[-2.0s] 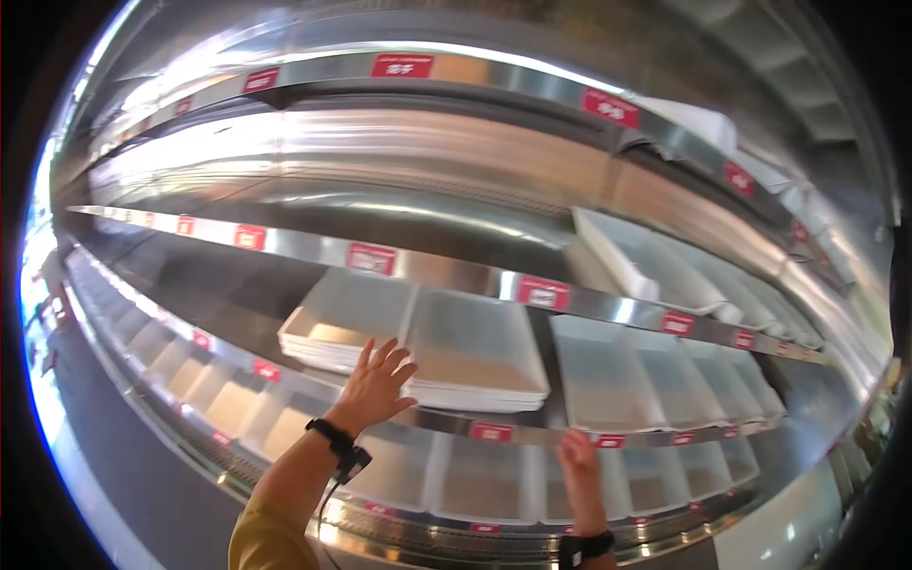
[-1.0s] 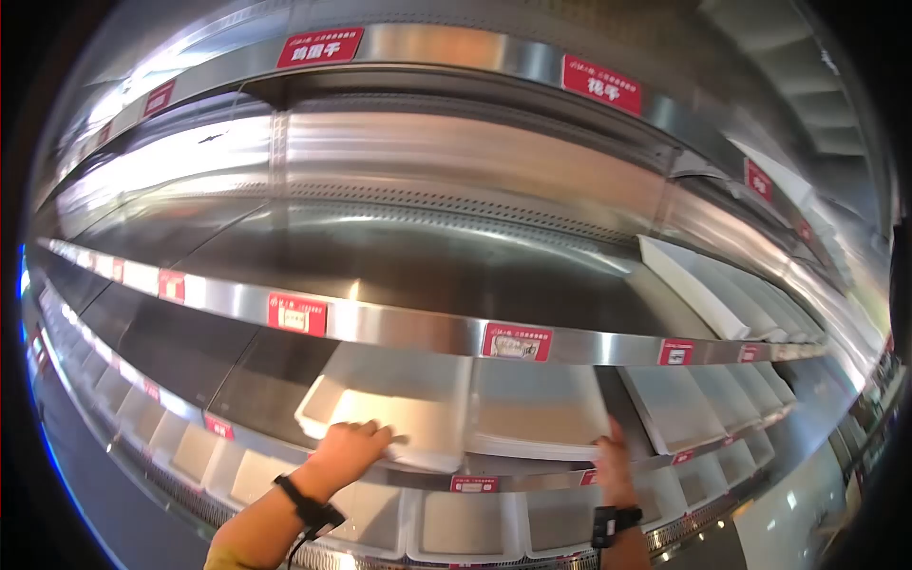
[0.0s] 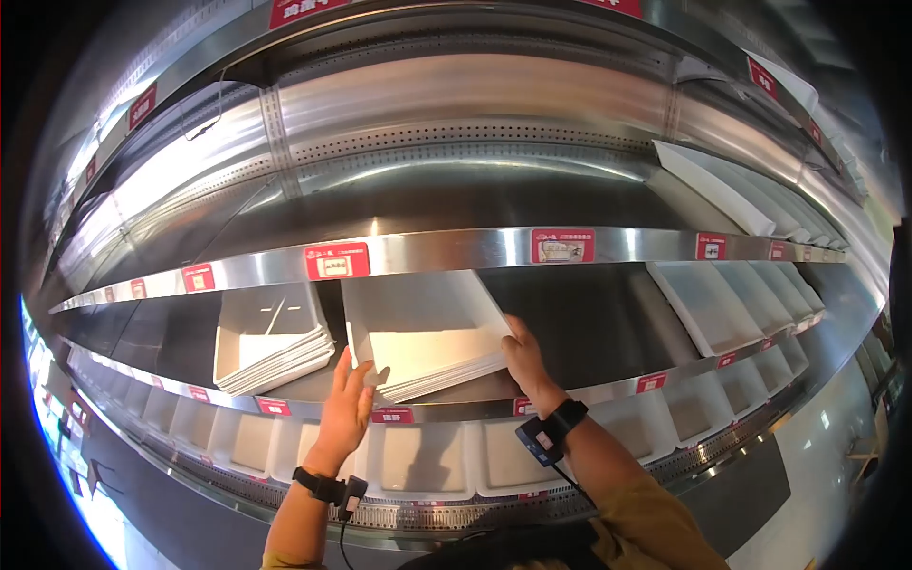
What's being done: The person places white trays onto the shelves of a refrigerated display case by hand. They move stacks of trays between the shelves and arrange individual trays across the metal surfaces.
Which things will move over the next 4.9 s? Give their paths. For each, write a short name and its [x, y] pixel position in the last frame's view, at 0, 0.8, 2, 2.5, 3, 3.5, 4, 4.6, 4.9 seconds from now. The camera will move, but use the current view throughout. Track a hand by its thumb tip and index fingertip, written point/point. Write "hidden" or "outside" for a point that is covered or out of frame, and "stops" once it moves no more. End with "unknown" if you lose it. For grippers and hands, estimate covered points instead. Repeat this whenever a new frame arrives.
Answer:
stack of white trays: [425, 335] [420, 326] [512, 324] [507, 321] [517, 369] [501, 322] stops
white tray: hidden hidden hidden [505, 312] [582, 305] [872, 302] outside [702, 16] [702, 16]
left hand: [370, 387]/[373, 368] [425, 370]/[418, 351] [452, 363]/[468, 333] [496, 401]/[494, 383] [507, 378]/[514, 344] [468, 374]/[467, 365] stops
right hand: [507, 338]/[502, 316] [515, 307]/[491, 289] [546, 397]/[545, 368] [517, 380]/[518, 373] [612, 378]/[624, 362] unknown

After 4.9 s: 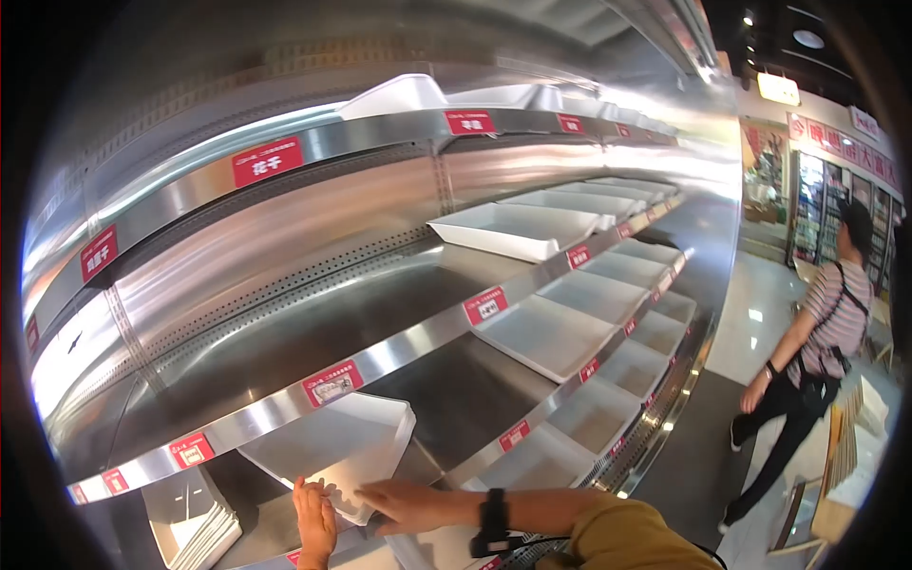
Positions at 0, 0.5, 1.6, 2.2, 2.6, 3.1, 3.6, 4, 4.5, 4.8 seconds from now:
stack of white trays: [336, 453] [350, 469] [329, 459] [332, 458] [333, 456] [328, 456] [311, 489] [287, 453] [330, 458] [316, 469]
white tray: hidden [324, 435] [578, 295] [434, 258] stops
white tray: hidden hidden hidden hidden hidden [325, 453] [354, 447] [424, 444] [469, 388] [467, 389]
left hand: [327, 502]/[327, 495] [298, 490]/[282, 469] [337, 504]/[335, 497] [341, 499]/[342, 494] [338, 499]/[343, 492] [328, 498]/[310, 467] [338, 502]/[306, 476] [370, 518]/[353, 509] [339, 526]/[333, 519] [311, 537]/[306, 533]
right hand: [378, 524]/[355, 488] [348, 514]/[348, 504] [805, 371]/[819, 343] [419, 305]/[431, 293] [404, 392]/[407, 358] [350, 522]/[356, 513] [396, 497]/[408, 489] [519, 508]/[534, 498] [490, 437]/[494, 432] [457, 453]/[462, 447]

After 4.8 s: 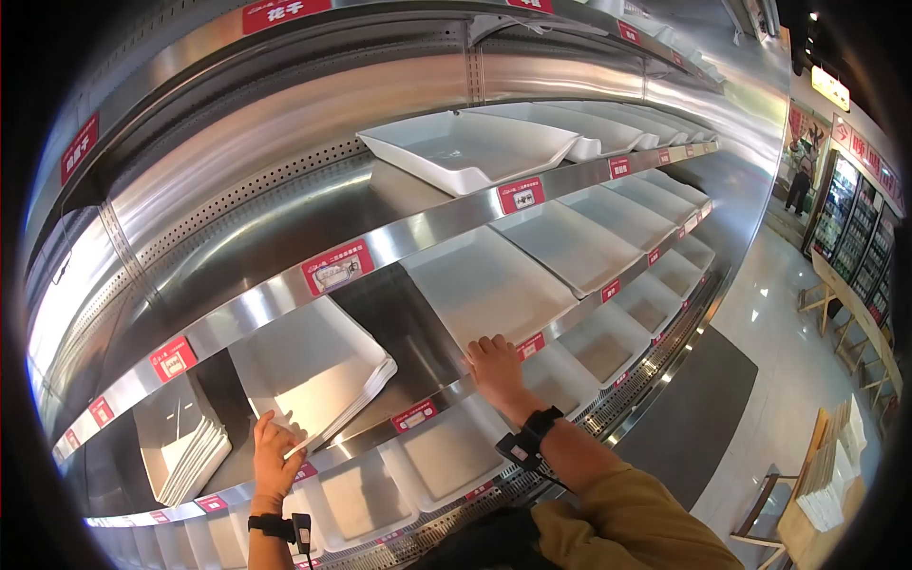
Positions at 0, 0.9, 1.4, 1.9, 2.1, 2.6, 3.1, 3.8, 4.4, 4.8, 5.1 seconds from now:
stack of white trays: [311, 373] [277, 392] [266, 429] [275, 391] [276, 389] [290, 387] [283, 390] [235, 418] [235, 455] [234, 432] [245, 415]
white tray: hidden [314, 365] [320, 370] [558, 338] [558, 289] [329, 189] stops
white tray: hidden hidden hidden hidden hidden hidden hidden [244, 409] [225, 415] [285, 396] [362, 361]
left hand: [301, 454]/[296, 449] [275, 463]/[243, 420] [288, 469]/[276, 444] [297, 462]/[290, 459] [296, 462]/[289, 459] [298, 462]/[291, 457] [300, 461]/[291, 456] [232, 491]/[225, 481] [236, 490]/[220, 460] [241, 488]/[234, 478] [233, 489]/[227, 485]
right hand: [467, 362]/[474, 355] [293, 461]/[294, 449] [319, 468]/[314, 431] [843, 456]/[851, 379] [862, 435]/[873, 359] [263, 280]/[272, 253] [268, 365]/[249, 316] [234, 495]/[235, 475] [204, 472]/[214, 460] [277, 486]/[281, 475] [325, 430]/[341, 420]

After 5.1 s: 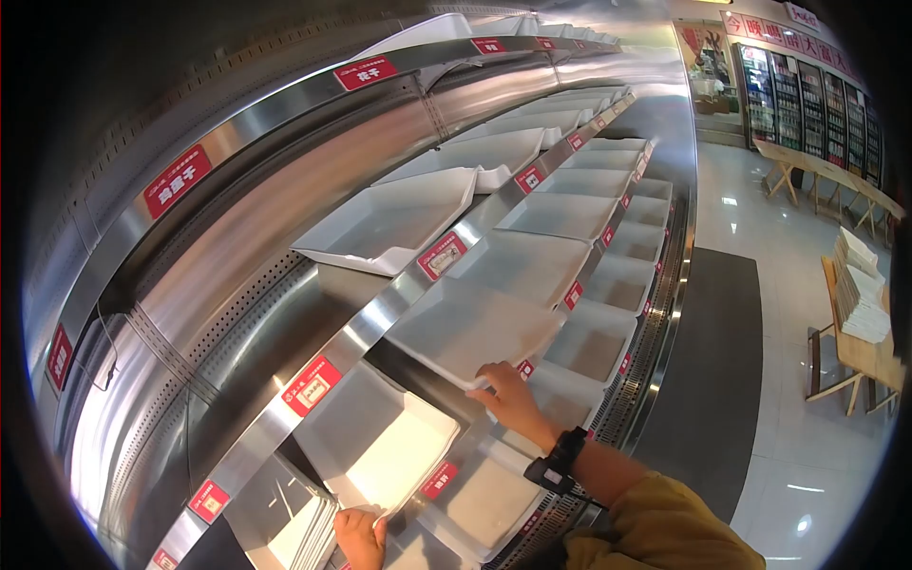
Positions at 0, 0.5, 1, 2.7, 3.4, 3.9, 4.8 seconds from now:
stack of white trays: [376, 439] [349, 471] [346, 471] stops
white tray: hidden hidden [358, 460] [375, 294] [298, 307] stops
left hand: [388, 519]/[378, 521] [356, 548]/[346, 551] [360, 539]/[352, 543] [367, 543]/[356, 543] [366, 542]/[356, 543] [358, 537]/[349, 537] [346, 541]/[334, 543]
right hand: [469, 398]/[478, 383] [469, 421]/[466, 399] [391, 539]/[371, 516] [519, 388]/[526, 343] [290, 402]/[287, 370] [393, 494]/[375, 479] [372, 535]/[345, 499]

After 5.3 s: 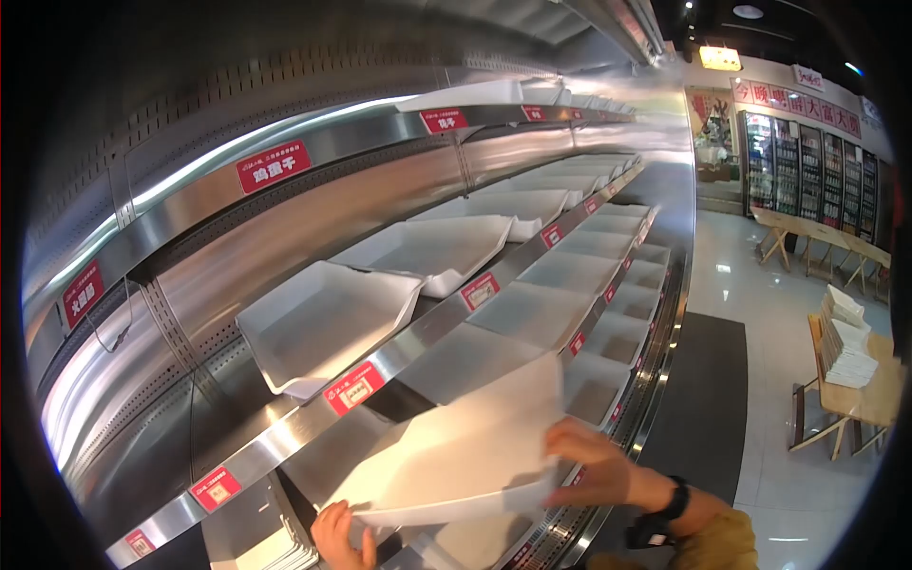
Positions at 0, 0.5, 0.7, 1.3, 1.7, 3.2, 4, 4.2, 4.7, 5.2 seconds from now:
stack of white trays: [256, 530] [256, 530] [256, 530] [256, 530] [256, 530] [240, 549] [246, 545] [246, 547] [241, 552] [236, 553]
stack of white trays: [335, 456] [367, 471] [370, 467] [370, 471] [356, 475] [346, 491] hidden hidden hidden hidden
white tray: [456, 453] [653, 80] outside [356, 107] stops
white tray: hidden hidden hidden hidden hidden [348, 482] [372, 475] [474, 458] outside [216, 156]
left hand: [369, 534]/[348, 514] [360, 534]/[362, 519] [366, 531]/[366, 517] [366, 532]/[361, 517] [366, 534]/[357, 515] [289, 569]/[272, 561] outside/[275, 560] outside/[274, 561] outside/[271, 563] outside/[272, 568]
right hand: [542, 510]/[546, 466] [849, 204]/[831, 168] [623, 4]/[634, 12] [414, 107]/[431, 100] [393, 521]/[368, 494] [384, 547]/[377, 545] [451, 514]/[454, 482] [714, 481]/[712, 449] unknown

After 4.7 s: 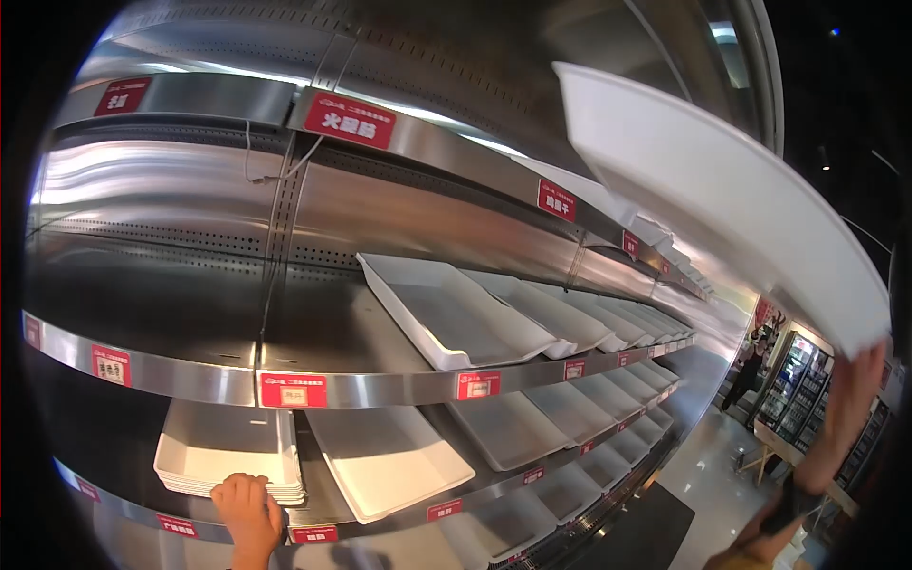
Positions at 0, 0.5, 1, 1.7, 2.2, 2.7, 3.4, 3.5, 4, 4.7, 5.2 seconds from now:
stack of white trays: [231, 453] [202, 472] [311, 451] [295, 459] [194, 456] [178, 449] [210, 464] [227, 468] [259, 464] [119, 470] hidden
white tray: [720, 199] [486, 138] [497, 134] stops
white tray: [388, 460] [388, 460] [388, 460] [403, 454] [411, 513] [620, 555] [449, 480] [414, 461] [429, 454] [410, 456] [410, 456]
left hand: [271, 504]/[263, 483] [270, 507]/[262, 489] [273, 500]/[268, 484] [232, 499]/[214, 472] [225, 497]/[205, 479] [222, 498]/[203, 479] [226, 501]/[205, 480] [228, 502]/[206, 481] [225, 498]/[200, 480] [173, 515]/[149, 496] [99, 466]/[94, 461]
right hand: [862, 349]/[868, 318] [519, 152]/[541, 146] [399, 531]/[391, 494] [375, 517]/[372, 511] outside outside [447, 558]/[453, 550] [409, 529]/[416, 522] [396, 511]/[402, 508] [196, 523]/[201, 494] [128, 479]/[132, 461]

